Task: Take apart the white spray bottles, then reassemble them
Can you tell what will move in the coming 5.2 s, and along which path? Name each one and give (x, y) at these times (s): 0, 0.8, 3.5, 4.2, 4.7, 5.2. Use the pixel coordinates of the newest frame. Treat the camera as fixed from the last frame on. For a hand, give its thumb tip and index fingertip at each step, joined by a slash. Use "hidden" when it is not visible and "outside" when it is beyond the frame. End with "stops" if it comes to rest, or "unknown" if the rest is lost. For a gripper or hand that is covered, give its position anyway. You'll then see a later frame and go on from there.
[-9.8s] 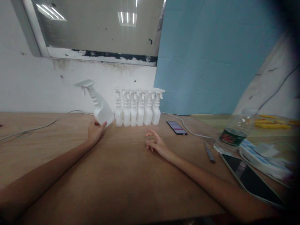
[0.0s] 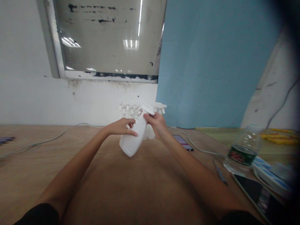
white spray bottle body: (133, 137) (128, 136) (85, 129) stops
white trigger spray head: (148, 109) (146, 109) (162, 113) (143, 153) (138, 151) (134, 155)
small screwdriver: (220, 173) (220, 173) hidden hidden (229, 179) (168, 147)
thin white dip tube: hidden hidden (190, 152) (188, 176) stops
left hand: (137, 135)/(136, 129) (130, 141)/(135, 130) (103, 122)/(98, 116) (145, 153)/(145, 149) (139, 144)/(141, 148) (138, 144)/(140, 148)
right hand: (143, 114)/(143, 114) (140, 118)/(143, 113) (165, 112)/(163, 119) (167, 146)/(169, 149) (202, 160)/(203, 158) (157, 140)/(155, 148)

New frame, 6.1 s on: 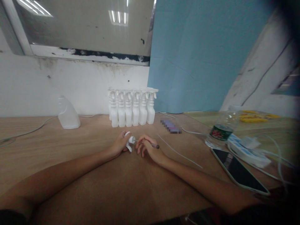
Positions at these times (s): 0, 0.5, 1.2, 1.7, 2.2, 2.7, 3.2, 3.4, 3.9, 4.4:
white spray bottle body: (114, 116) (114, 116) (114, 116) (114, 116) (114, 116) (114, 115) (113, 114) (125, 130) (127, 127) (121, 133)
white trigger spray head: (113, 94) (113, 94) (113, 94) (113, 94) (113, 94) (112, 94) (101, 82) (143, 92) (146, 96) (141, 98)
small screwdriver: (150, 145) (148, 142) (157, 136) (156, 138) (162, 131) (166, 129) (161, 117) (149, 104) (151, 108) (149, 102)
left hand: (132, 132)/(133, 136) (132, 131)/(134, 137) (136, 138)/(134, 132) (134, 137)/(133, 131) (132, 136)/(130, 134) (113, 111)/(110, 108) (106, 111)/(108, 107) (120, 123)/(124, 116) (131, 136)/(129, 120) (122, 133)/(131, 123)
right hand: (142, 141)/(140, 144) (142, 139)/(140, 142) (152, 132)/(150, 135) (149, 137)/(149, 142) (157, 132)/(157, 137) (159, 127)/(157, 131) (151, 112)/(150, 119) (138, 103)/(137, 101) (136, 101)/(138, 104) (139, 103)/(137, 99)

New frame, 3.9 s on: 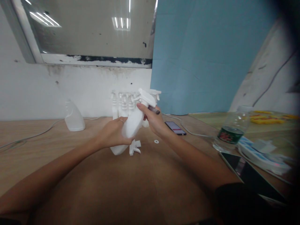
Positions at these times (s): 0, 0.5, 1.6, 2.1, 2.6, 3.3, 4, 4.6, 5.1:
white spray bottle body: (129, 129) (123, 136) (69, 122) stops
white trigger spray head: (147, 98) (142, 100) (169, 87) (161, 102) (163, 96) (134, 127) (123, 131) (123, 134) (123, 135)
small screwdriver: (153, 110) (151, 105) (181, 91) (172, 99) (178, 94) (144, 123) (158, 119) (136, 126) (132, 137)
thin white dip tube: hidden hidden (172, 113) hidden hidden hidden (181, 146) stops
left hand: (133, 138)/(131, 123) (124, 135)/(133, 126) (75, 112)/(63, 107) (80, 118)/(58, 109) (70, 111)/(59, 110) (129, 120)/(137, 132) (128, 133)/(128, 135) (130, 136)/(130, 137) (130, 134)/(131, 135)
right hand: (138, 103)/(141, 106) (141, 105)/(139, 102) (169, 91)/(172, 93) (160, 101)/(167, 104) (166, 95)/(167, 100) (135, 130)/(140, 128) (149, 120)/(156, 122) (129, 131)/(132, 131) (129, 138)/(131, 141)

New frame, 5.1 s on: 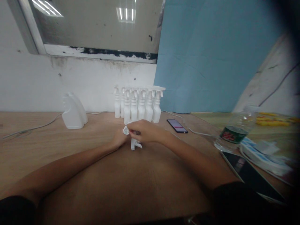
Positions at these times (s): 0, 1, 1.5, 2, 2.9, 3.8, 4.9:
white trigger spray head: (126, 130) (128, 130) (126, 129) (126, 129) (127, 127) (117, 125) hidden
small screwdriver: (135, 132) (141, 121) (140, 122) (142, 121) (158, 130) (133, 131) (164, 130)
small white ring gasket: hidden hidden hidden hidden hidden (120, 136) (159, 137)
left hand: (132, 130)/(133, 130) (134, 133)/(134, 135) (134, 133)/(134, 135) (134, 133)/(134, 135) (128, 129)/(127, 129) (119, 125)/(115, 126) unknown
right hand: (132, 133)/(134, 136) (135, 124)/(139, 125) (133, 124)/(137, 125) (134, 121)/(138, 123) (151, 128)/(148, 127) (128, 133)/(127, 134) (163, 126)/(162, 131)

